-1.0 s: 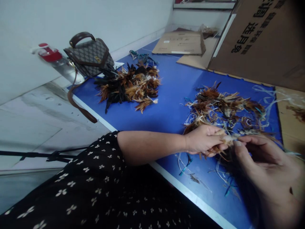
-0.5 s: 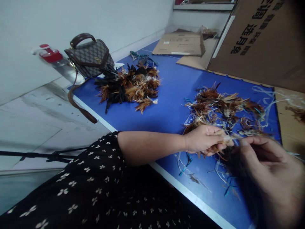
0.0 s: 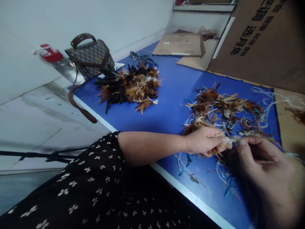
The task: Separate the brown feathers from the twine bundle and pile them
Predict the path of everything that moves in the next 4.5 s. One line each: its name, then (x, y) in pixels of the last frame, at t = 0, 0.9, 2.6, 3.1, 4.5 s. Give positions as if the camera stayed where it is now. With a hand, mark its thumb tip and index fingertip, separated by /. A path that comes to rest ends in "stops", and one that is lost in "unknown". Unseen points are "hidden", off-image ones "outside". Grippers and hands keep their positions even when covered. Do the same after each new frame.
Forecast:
left hand: (240, 142)/(229, 147) (230, 137)/(228, 144) (237, 145)/(226, 149) (237, 139)/(224, 144) (240, 144)/(224, 150)
right hand: (236, 142)/(238, 144) (238, 143)/(239, 133) unknown

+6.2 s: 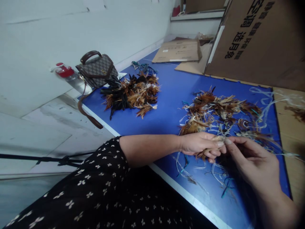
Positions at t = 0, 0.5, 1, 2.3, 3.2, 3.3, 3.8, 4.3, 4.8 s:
bunch of brown feathers: (212, 148) (212, 149) (220, 145) (221, 138) (221, 134) (219, 137) (215, 141) (209, 150) (212, 150)
twine bundle with feathers: (234, 138) (234, 138) (240, 136) (244, 134) (238, 134) (236, 137) (272, 137) (235, 150) (238, 148)
left hand: (230, 146)/(222, 151) (230, 146)/(222, 153) (235, 150)/(215, 144) (230, 141)/(215, 145) (228, 138)/(216, 142) (235, 146)/(216, 145) (240, 146)/(228, 153) (230, 130)/(217, 154) (229, 149)/(225, 149)
right hand: (224, 142)/(225, 141) (226, 142)/(227, 142) (234, 138)/(233, 136) (247, 133)/(247, 136) (230, 140)/(228, 137) (221, 142)/(222, 145) (259, 136)/(257, 138) (218, 150)/(218, 143) (220, 148)/(222, 145)

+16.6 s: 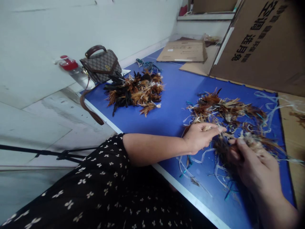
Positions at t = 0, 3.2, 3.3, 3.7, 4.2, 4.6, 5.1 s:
bunch of brown feathers: (210, 129) (216, 136) (215, 135) (208, 126) stops
twine bundle with feathers: (251, 142) hidden (244, 146) (248, 141) (255, 142) (253, 143) (244, 149)
left hand: (231, 127)/(226, 132) (240, 141)/(240, 143) (242, 135)/(235, 143) (219, 122)/(219, 133) (221, 121)/(222, 134) stops

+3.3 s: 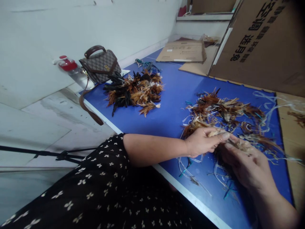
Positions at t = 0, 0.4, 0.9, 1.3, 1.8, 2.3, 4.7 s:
bunch of brown feathers: (214, 134) (207, 126) (208, 126) (206, 125) (207, 126) (214, 133) (208, 129)
twine bundle with feathers: (243, 146) (247, 141) (253, 141) (252, 143) (242, 148) (238, 142) (239, 142)
left hand: (240, 135)/(234, 142) (218, 121)/(218, 133) (220, 121)/(221, 133) (218, 120)/(222, 131) (220, 120)/(222, 132) (236, 136)/(228, 137) (223, 126)/(225, 131)
right hand: (224, 144)/(224, 140) (233, 139)/(228, 141) (236, 137)/(233, 137) (235, 138)/(233, 137) (222, 143)/(224, 145) (229, 139)/(226, 148) (229, 141)/(230, 146)

